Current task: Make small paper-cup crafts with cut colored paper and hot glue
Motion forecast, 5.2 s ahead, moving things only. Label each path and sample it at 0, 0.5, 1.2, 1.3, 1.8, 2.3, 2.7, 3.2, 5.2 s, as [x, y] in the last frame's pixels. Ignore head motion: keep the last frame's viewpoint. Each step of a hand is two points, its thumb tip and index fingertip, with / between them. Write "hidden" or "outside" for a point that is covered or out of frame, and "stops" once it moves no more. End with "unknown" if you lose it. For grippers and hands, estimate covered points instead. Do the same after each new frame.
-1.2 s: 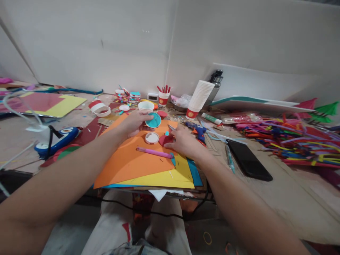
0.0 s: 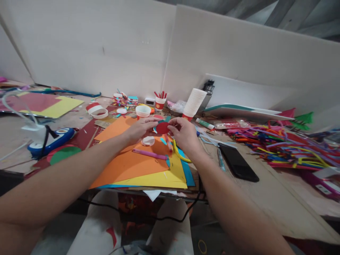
cut paper cup with teal inside: [158, 127] [160, 127] [157, 126] [156, 126] [154, 125] [146, 120] [150, 122] [150, 123] [153, 124]
red paper disc with teal tab: [163, 128] [162, 127] [162, 129] [162, 129] [154, 124] [147, 117] [150, 120] [151, 121] [153, 123]
left hand: [162, 124]/[164, 122] [165, 129]/[167, 126] [166, 130]/[167, 127] [166, 131]/[166, 128] [157, 122]/[157, 122] [148, 115]/[147, 115] [152, 118]/[150, 118] [153, 119]/[151, 119] [154, 121]/[151, 120]
right hand: [169, 126]/[168, 125] [170, 126]/[167, 126] [166, 125]/[167, 126] [166, 126]/[166, 126] [177, 117]/[176, 120] [174, 132]/[172, 136] [173, 144]/[173, 145] [171, 145]/[170, 147] [188, 138]/[193, 137]

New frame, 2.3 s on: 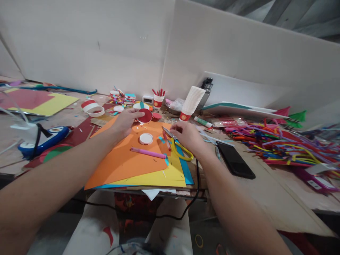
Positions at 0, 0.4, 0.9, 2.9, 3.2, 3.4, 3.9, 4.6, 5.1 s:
cut paper cup with teal inside: [144, 118] [148, 120] [148, 121] [151, 122] [152, 121] [151, 120] [144, 115] stops
red paper disc with teal tab: [144, 115] [148, 118] [149, 119] [152, 121] [152, 120] [152, 119] [145, 114] stops
blue hot glue gun: [192, 132] [192, 132] [192, 132] [188, 130] [192, 123] [196, 114] [175, 115] [172, 118] [172, 118]
left hand: [146, 113]/[145, 113] [150, 116]/[148, 116] [151, 117]/[149, 117] [152, 119]/[150, 118] [153, 118]/[150, 118] [152, 117]/[149, 116] [144, 113]/[141, 111] [145, 113]/[143, 112] [147, 113]/[144, 113]
right hand: [172, 131]/[170, 134] [172, 142]/[171, 143] [170, 143]/[169, 146] [186, 137]/[191, 135] unknown

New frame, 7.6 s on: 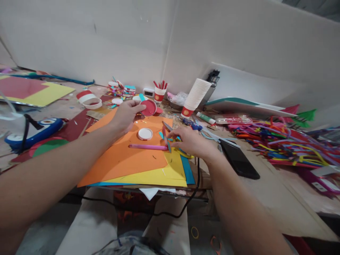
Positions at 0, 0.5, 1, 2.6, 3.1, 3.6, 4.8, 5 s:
cut paper cup with teal inside: [148, 109] [148, 110] [153, 113] [160, 118] [160, 119] [158, 119] stops
red paper disc with teal tab: [148, 108] [149, 108] [154, 111] [160, 117] [161, 117] [159, 117] stops
small teal paper strip: [169, 147] [169, 151] [173, 129] [164, 122] [164, 122] [163, 122] [162, 125] [162, 125]
left hand: [147, 106]/[145, 106] [148, 107]/[146, 106] [152, 109]/[149, 108] [164, 116]/[158, 115] [164, 118]/[160, 115] [164, 119]/[158, 116] [163, 123]/[158, 118] [164, 123]/[159, 118]
right hand: [170, 144]/[167, 141] [171, 148]/[171, 145] [175, 128]/[177, 127] [164, 122]/[170, 129] [165, 121]/[171, 129] [165, 121]/[169, 127] [163, 126]/[166, 132] [162, 127]/[166, 132]

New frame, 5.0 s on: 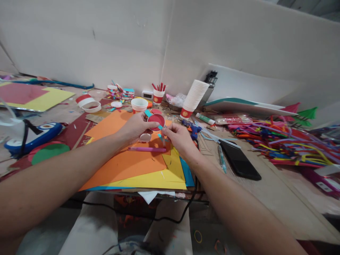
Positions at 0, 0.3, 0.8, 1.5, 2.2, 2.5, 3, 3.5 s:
red paper disc with teal tab: [156, 122] [156, 121] [156, 122] [161, 120] [160, 123] [161, 128] [160, 129] [172, 125]
small teal paper strip: [160, 127] [160, 128] [161, 130] [164, 131] [157, 134] [156, 138] [155, 137] [166, 132]
left hand: [162, 125]/[157, 120] [162, 123]/[158, 120] [163, 124]/[159, 121] [158, 113]/[161, 115] [159, 113]/[164, 119] [162, 120]/[166, 126] [160, 120]/[165, 124] [154, 115]/[157, 120]
right hand: [161, 129]/[165, 134] [161, 129]/[165, 134] [164, 121]/[166, 129] [168, 121]/[168, 127] [166, 125]/[169, 119] [166, 127]/[166, 122] [166, 129]/[168, 125] [174, 121]/[179, 120]

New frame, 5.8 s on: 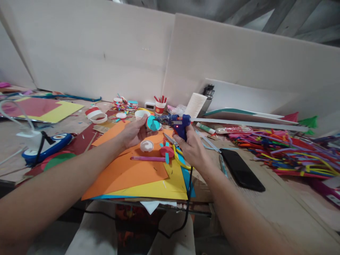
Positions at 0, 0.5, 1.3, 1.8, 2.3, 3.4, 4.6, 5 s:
left hand: [148, 112]/[156, 117] [148, 113]/[156, 118] [146, 111]/[154, 115] [147, 113]/[155, 116] [147, 113]/[155, 117] [145, 110]/[152, 114] [143, 109]/[151, 112] [148, 112]/[155, 117]
right hand: [175, 133]/[172, 122] [175, 134]/[172, 120] [171, 136]/[168, 126] [172, 135]/[168, 127] [172, 135]/[170, 127] [171, 137]/[168, 131] [174, 136]/[171, 126] [173, 136]/[170, 128]

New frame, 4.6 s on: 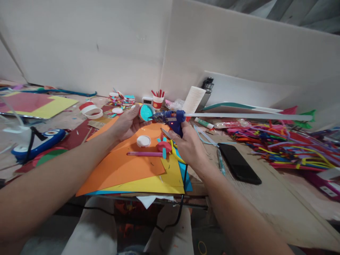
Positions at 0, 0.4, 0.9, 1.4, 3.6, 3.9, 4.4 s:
blue hot glue gun: [175, 118] [175, 118] [179, 117] [173, 119] [192, 126] [184, 126] [184, 126]
left hand: [139, 102]/[147, 106] [144, 106]/[151, 111] [144, 106]/[153, 112] [143, 106]/[150, 110] [140, 104]/[149, 108] [139, 103]/[149, 108] [142, 104]/[151, 110]
right hand: [171, 130]/[168, 121] [170, 130]/[167, 122] [173, 127]/[171, 116] [168, 131]/[166, 124] [185, 130]/[185, 132] [180, 129]/[181, 130] [166, 148]/[168, 148]

